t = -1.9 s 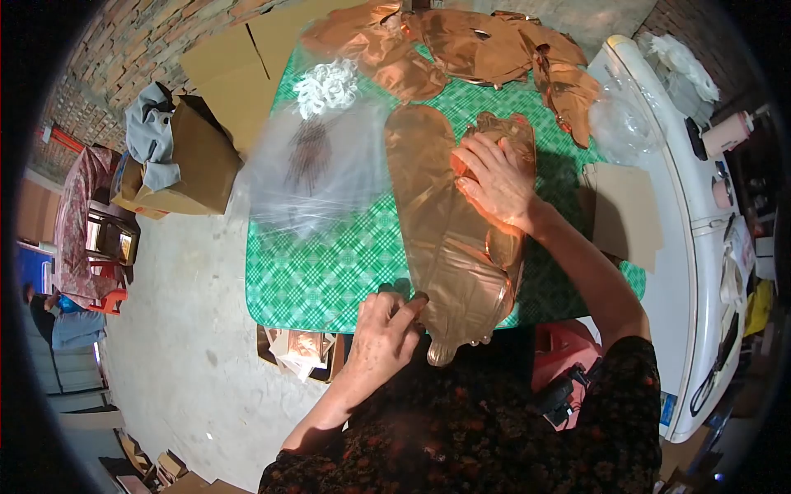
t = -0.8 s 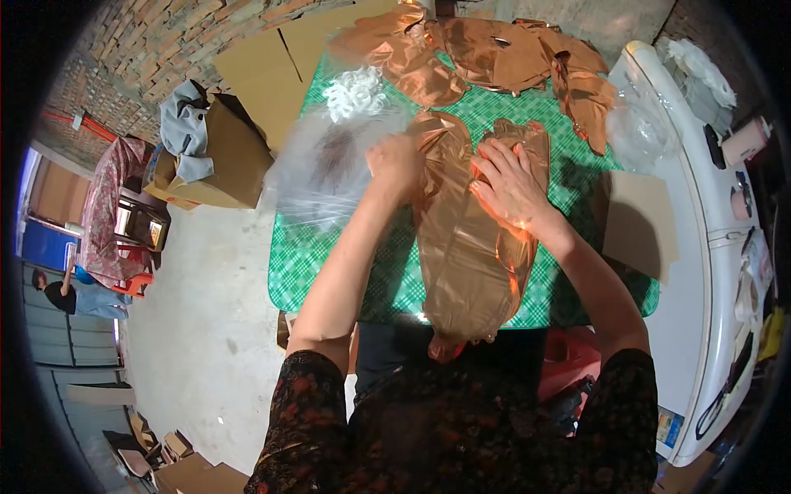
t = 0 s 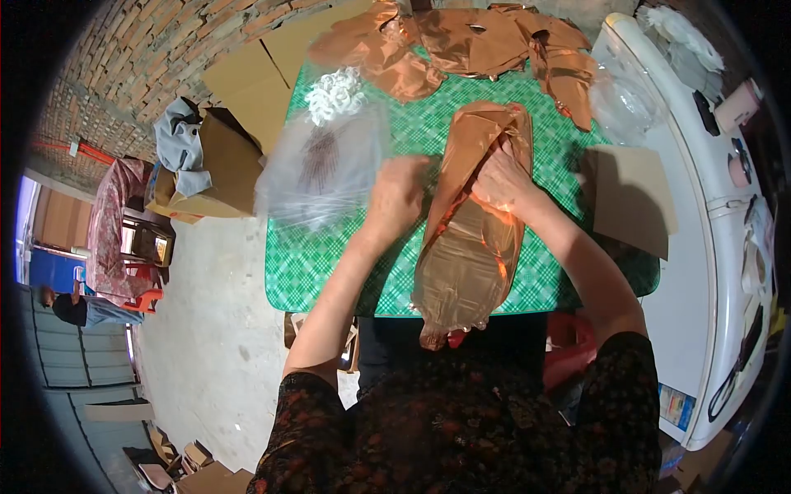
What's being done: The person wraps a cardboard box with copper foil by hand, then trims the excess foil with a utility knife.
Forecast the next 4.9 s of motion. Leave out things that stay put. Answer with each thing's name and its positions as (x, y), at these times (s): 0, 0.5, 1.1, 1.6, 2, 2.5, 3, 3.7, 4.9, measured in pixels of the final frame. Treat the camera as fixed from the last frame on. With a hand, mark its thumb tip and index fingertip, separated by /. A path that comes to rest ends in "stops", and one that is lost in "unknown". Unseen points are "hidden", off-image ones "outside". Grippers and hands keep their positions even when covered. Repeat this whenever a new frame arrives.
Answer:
left hand: (412, 185)/(421, 160) (447, 195)/(447, 165) (464, 213)/(463, 167) unknown
right hand: (471, 179)/(481, 175) (464, 176)/(463, 150) (468, 166)/(466, 141) (479, 142)/(472, 123) (522, 115)/(511, 96) (514, 126)/(515, 111) (509, 135)/(506, 127) (516, 134)/(512, 121) (502, 137)/(500, 110)

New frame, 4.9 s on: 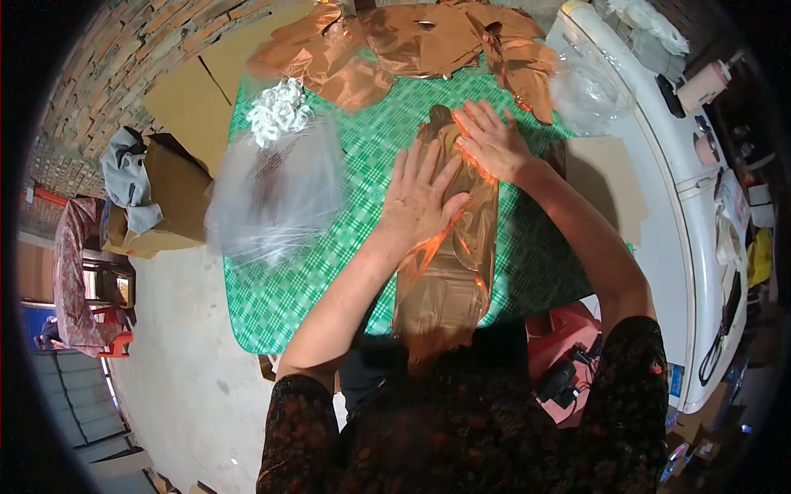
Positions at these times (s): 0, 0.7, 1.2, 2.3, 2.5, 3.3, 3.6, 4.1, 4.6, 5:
copper foil balloon: (449, 232) (431, 240) (432, 239) (427, 236) (428, 241) (430, 236) (430, 236) (432, 240) stops
cardboard card with yellow FALL print: (603, 189) (603, 189) (603, 189) (603, 189) (603, 189) (603, 189) (603, 189) (603, 189) (603, 189) (491, 161)
left hand: (465, 196)/(456, 153) (440, 198)/(427, 158) (436, 195)/(424, 155) (444, 165)/(447, 134) (447, 169)/(449, 133) (452, 183)/(447, 133) (452, 183)/(448, 132) (453, 185)/(446, 134) (455, 186)/(448, 134) (447, 183)/(448, 138)
right hand: (461, 139)/(457, 111) (436, 170)/(428, 131) (444, 224)/(437, 176) (443, 284)/(421, 246) (415, 277)/(392, 247) (427, 359)/(384, 320) (444, 318)/(422, 262) (540, 247)/(543, 206) (570, 226)/(569, 208) (455, 196)/(449, 177)

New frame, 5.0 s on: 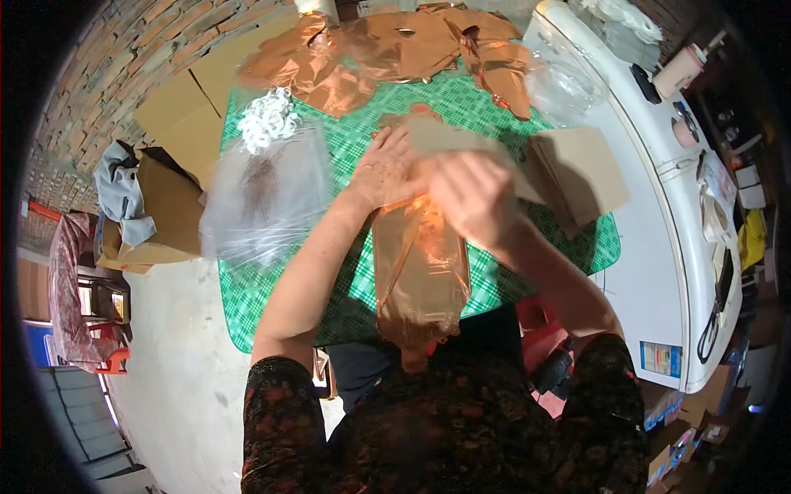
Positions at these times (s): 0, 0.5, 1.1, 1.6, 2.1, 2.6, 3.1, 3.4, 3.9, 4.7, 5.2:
copper foil balloon: (419, 238) (421, 241) (419, 242) (406, 217) (425, 172) (416, 271) (413, 268) (414, 267) (417, 272) (419, 268) (418, 256)
cardboard card with yellow FALL print: (470, 154) (433, 176) (444, 151) (468, 249) (432, 243) (427, 202) (424, 200) (424, 198) (423, 198) (423, 194) (418, 184)
left hand: (430, 180)/(429, 138) (396, 159)/(417, 130) (428, 176)/(432, 142) (436, 178)/(425, 135) (438, 180)/(427, 134) (439, 180)/(427, 133) (437, 179)/(432, 127) (436, 172)/(433, 126) (415, 252)/(417, 207) (410, 243)/(413, 208) (406, 235)/(409, 195)
right hand: (435, 186)/(429, 168) (442, 137)/(430, 119) (481, 120)/(482, 112) (494, 280)/(487, 268) (448, 299)/(441, 280) (440, 253)/(430, 233) (437, 246)/(424, 226) (430, 247)/(426, 227) (432, 248)/(423, 227) (457, 307)/(460, 260) (456, 308)/(459, 258)

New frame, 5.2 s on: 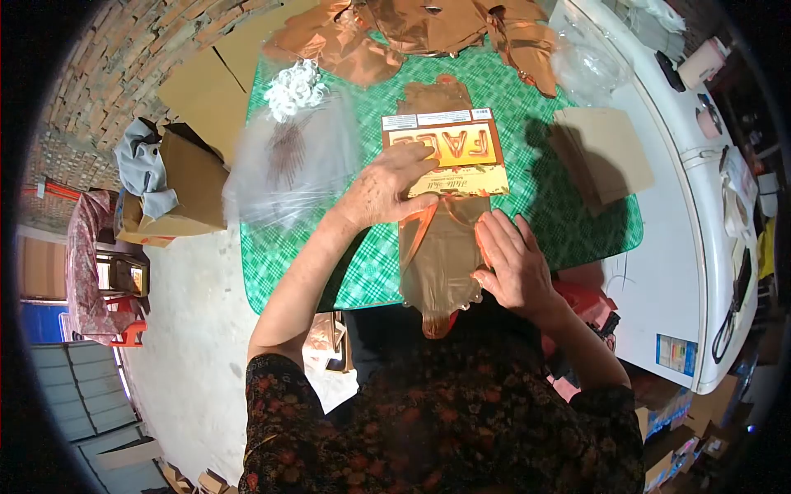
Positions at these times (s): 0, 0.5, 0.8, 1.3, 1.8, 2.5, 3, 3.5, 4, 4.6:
copper foil balloon: (441, 222) (443, 218) (441, 220) (441, 221) (443, 235) (447, 249) (453, 251) (443, 157) (441, 153) (443, 170)
cardboard card with yellow FALL print: (444, 153) (438, 144) (436, 144) (441, 144) (446, 160) (447, 166) (447, 167) (448, 169) (498, 161) (448, 154)
left hand: (431, 200)/(435, 161) (430, 186)/(438, 145) (437, 155)/(447, 129) (451, 161)/(458, 130) (454, 179)/(463, 147) (454, 184)/(465, 153) (450, 173)/(464, 151) (421, 130)/(435, 138) (408, 191)/(400, 180) (418, 230)/(419, 216)
right hand: (477, 277)/(483, 226) (478, 278)/(483, 227) (478, 277)/(482, 226) (476, 282)/(481, 227) (486, 291)/(485, 252) (493, 261)/(479, 246) (476, 238)/(466, 215) (473, 161)/(472, 180) (476, 159)/(474, 175) (485, 218)/(484, 198)

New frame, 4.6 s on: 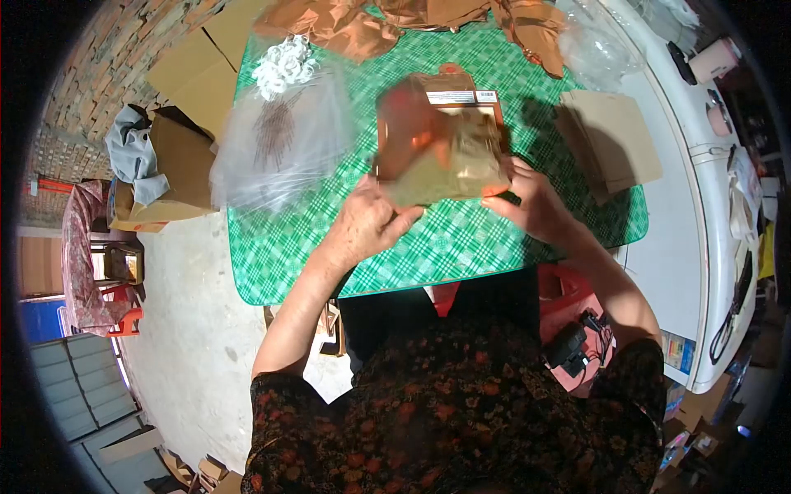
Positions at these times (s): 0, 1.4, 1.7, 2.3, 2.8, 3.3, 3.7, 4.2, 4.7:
copper foil balloon: (441, 151) (441, 127) (443, 129) (445, 129) (442, 129) stops
cardboard card with yellow FALL print: (447, 133) (383, 126) (385, 124) (381, 129) (380, 128) (381, 126) (385, 138) stops
left hand: (414, 214)/(414, 199) (410, 145)/(395, 169) (411, 138)/(394, 166) (412, 144)/(395, 170) (409, 139)/(394, 165) (413, 138)/(401, 154) (404, 181)/(389, 176) (407, 174)/(399, 170) (405, 175)/(393, 176)
right hand: (485, 203)/(485, 181) (492, 153)/(502, 162) (491, 151)/(500, 160) (488, 173)/(513, 172) (486, 162)/(509, 162) (486, 154)/(505, 153) (487, 155)/(499, 154) stops

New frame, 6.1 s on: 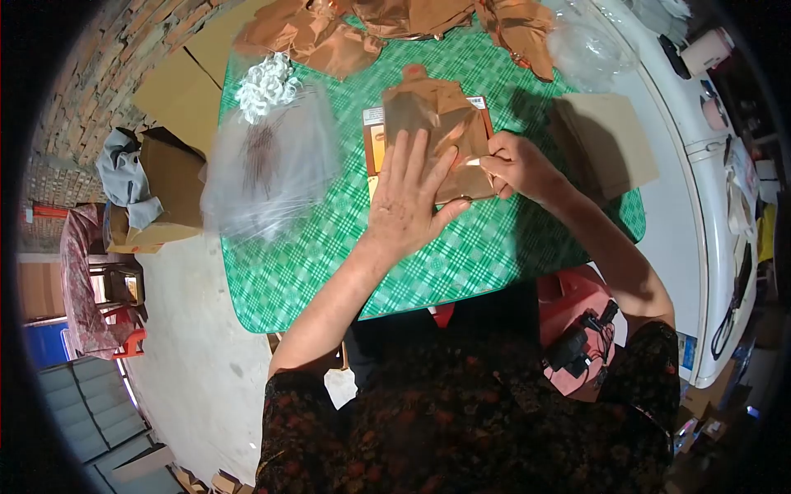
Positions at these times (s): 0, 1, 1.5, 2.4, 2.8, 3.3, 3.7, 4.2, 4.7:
copper foil balloon: (436, 138) (434, 137) (431, 136) (435, 129) (427, 120) (434, 134) (437, 136) (421, 66) (450, 229)
cardboard card with yellow FALL print: (376, 148) (376, 148) (376, 148) (376, 148) (376, 148) (376, 148) (377, 153) (338, 81) (423, 237)
left hand: (465, 206)/(451, 149) (466, 206)/(458, 151) (458, 195)/(456, 153) (465, 184)/(457, 141) (461, 186)/(443, 141) (467, 184)/(456, 144) (467, 184)/(455, 143) (399, 169)/(356, 110) (398, 178)/(405, 134)
right hand: (479, 162)/(485, 163) (461, 87)/(460, 84) (469, 224)/(465, 184) (469, 238)/(471, 193) (425, 173)/(401, 143) (422, 82)/(426, 51) (422, 101)/(439, 86) (426, 35)/(456, 44) (467, 292)/(467, 282)

